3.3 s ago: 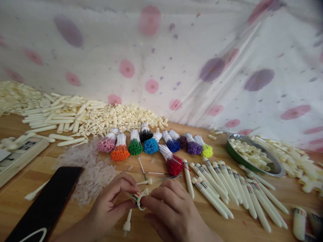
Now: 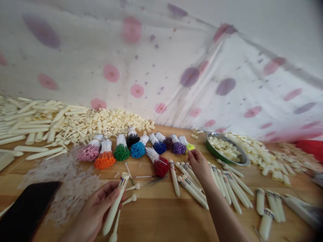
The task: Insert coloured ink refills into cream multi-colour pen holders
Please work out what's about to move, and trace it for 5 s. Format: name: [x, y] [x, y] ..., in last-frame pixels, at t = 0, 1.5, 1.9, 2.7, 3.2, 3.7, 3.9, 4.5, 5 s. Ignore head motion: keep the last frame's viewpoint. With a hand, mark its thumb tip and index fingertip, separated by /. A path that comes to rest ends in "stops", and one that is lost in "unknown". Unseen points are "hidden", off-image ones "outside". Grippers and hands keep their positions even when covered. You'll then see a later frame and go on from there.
cream multi-colour pen holder: [116, 204] [124, 204] [126, 203] [127, 197] [131, 200] [133, 201] stops
dark-tipped ink refill: hidden hidden [174, 161] [158, 185] [158, 188] [155, 196] [151, 197] [155, 193] [153, 191]
left hand: [122, 189]/[123, 186] [133, 189]/[130, 181] [132, 189]/[134, 183] [132, 196]/[140, 181] [134, 199]/[142, 184] [138, 202]/[145, 188] stops
right hand: [187, 150]/[187, 158] [172, 151]/[172, 150] [183, 164]/[183, 170] [173, 181]/[171, 183] [169, 184]/[167, 186] [159, 193]/[159, 197] [153, 195]/[153, 201] [157, 187]/[162, 195] [155, 189]/[152, 198]

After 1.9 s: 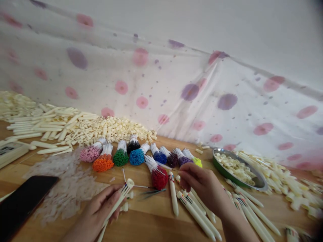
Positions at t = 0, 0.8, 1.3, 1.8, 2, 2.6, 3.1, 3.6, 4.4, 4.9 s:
cream multi-colour pen holder: [116, 207] [117, 200] [120, 204] [123, 206] [123, 207] [123, 208] [124, 207] [121, 206] [123, 212] [124, 209]
teal tweezers: [152, 193] [152, 193] [152, 193] [152, 193] [152, 193] [152, 193] hidden hidden [146, 194] [149, 210]
dark-tipped ink refill: [171, 168] [150, 189] [150, 194] [146, 202] [142, 203] [146, 198] [143, 195] hidden hidden hidden
left hand: [124, 190]/[127, 188] [123, 200]/[133, 185] [125, 204]/[135, 189] [128, 209]/[137, 193] [128, 212]/[138, 195] [128, 212]/[138, 196] [130, 210]/[138, 196] [127, 210]/[136, 194] [123, 210]/[130, 205] [121, 209]/[131, 202]
right hand: [179, 171]/[180, 179] [166, 186]/[165, 190] [161, 190]/[160, 193] [151, 198]/[150, 205] [144, 201]/[144, 208] [149, 191]/[154, 203] [145, 190]/[143, 204] [149, 188]/[147, 200] [151, 194]/[150, 194] [157, 207]/[149, 201]

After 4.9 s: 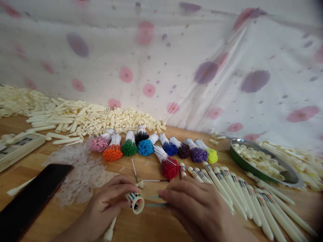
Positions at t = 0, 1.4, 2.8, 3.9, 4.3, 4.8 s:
cream multi-colour pen holder: [133, 200] [138, 209] [130, 191] [131, 193] [130, 191] [131, 186]
teal tweezers: [159, 205] [157, 213] [172, 200] stops
left hand: [130, 199]/[140, 193] [137, 212]/[148, 199] [135, 192]/[136, 182] [137, 194]/[138, 185] [133, 194]/[137, 183] [128, 190]/[136, 176]
right hand: [168, 201]/[159, 195] [169, 212]/[160, 211] [205, 148]/[206, 152] [211, 163]/[215, 171] [183, 194]/[195, 208] [191, 196]/[191, 205]

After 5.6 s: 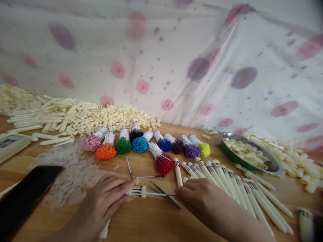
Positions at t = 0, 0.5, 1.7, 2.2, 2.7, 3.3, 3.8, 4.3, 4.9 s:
cream multi-colour pen holder: [130, 192] [131, 194] [132, 197] [131, 194] [130, 192] [131, 193] [125, 188] [129, 191] [129, 193]
teal tweezers: [166, 196] [166, 196] [166, 196] [166, 196] [166, 196] [160, 190] [162, 175] [164, 186] [159, 188]
purple-tipped ink refill: [161, 195] [160, 198] [160, 200] [158, 188] [151, 191] [149, 193] [142, 179] [145, 185] [147, 188]
left hand: [127, 196]/[138, 181] [129, 197]/[141, 183] [132, 199]/[142, 186] [130, 196]/[139, 183] [129, 196]/[137, 182] [129, 200]/[136, 185] [128, 189]/[135, 179] [130, 193]/[138, 182] [132, 195]/[140, 184]
right hand: [180, 197]/[188, 209] [179, 202]/[183, 212] [177, 205]/[181, 216] [173, 186]/[170, 193] [167, 187]/[166, 192] [155, 196]/[157, 184] [165, 180]/[163, 177] [164, 186]/[160, 185] [162, 187]/[159, 191]

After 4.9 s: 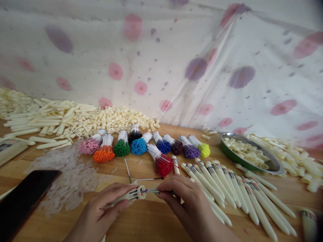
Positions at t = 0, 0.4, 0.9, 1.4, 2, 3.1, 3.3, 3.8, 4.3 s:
cream multi-colour pen holder: [127, 197] [131, 199] [133, 201] [134, 202] [134, 203] [134, 203] [133, 203] [134, 207] [136, 209]
teal tweezers: [157, 192] [161, 192] [161, 196] [159, 196] [158, 196] [154, 200] [152, 200] [156, 205] [156, 211]
left hand: [130, 200]/[139, 187] [130, 200]/[139, 187] [130, 202]/[140, 190] [131, 203]/[141, 193] [131, 203]/[141, 193] [131, 207]/[141, 193] [131, 207]/[139, 192] [130, 210]/[139, 197] [132, 211]/[141, 199]
right hand: [160, 191]/[158, 195] [162, 192]/[158, 190] [161, 194]/[157, 195] [161, 195]/[156, 195] [162, 194]/[156, 194] [162, 197]/[155, 204] [164, 205]/[154, 205] [167, 203]/[159, 209] [166, 209]/[157, 215]

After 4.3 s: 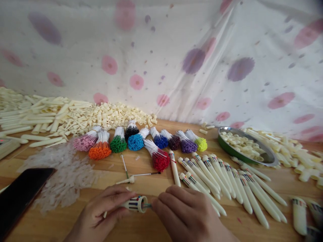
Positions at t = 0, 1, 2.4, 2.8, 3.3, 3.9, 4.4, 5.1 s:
cream multi-colour pen holder: [131, 204] [131, 210] [132, 210] [129, 217] [126, 213] [125, 204] [126, 203] [130, 202]
teal tweezers: [149, 206] [152, 210] [150, 211] [146, 221] [148, 215] [148, 210] [148, 211] [152, 206]
left hand: [127, 206]/[136, 194] [129, 211]/[135, 201] [127, 210]/[136, 201] [125, 217]/[131, 208] [121, 208]/[124, 208] [115, 201]/[120, 207] [119, 200]/[123, 206] [125, 203]/[133, 193]
right hand: [160, 204]/[152, 209] [167, 211]/[156, 207] [164, 210]/[156, 208] [166, 214]/[152, 216] [158, 211]/[155, 218] [155, 206]/[150, 213] [156, 202]/[151, 215] [163, 202]/[156, 213]

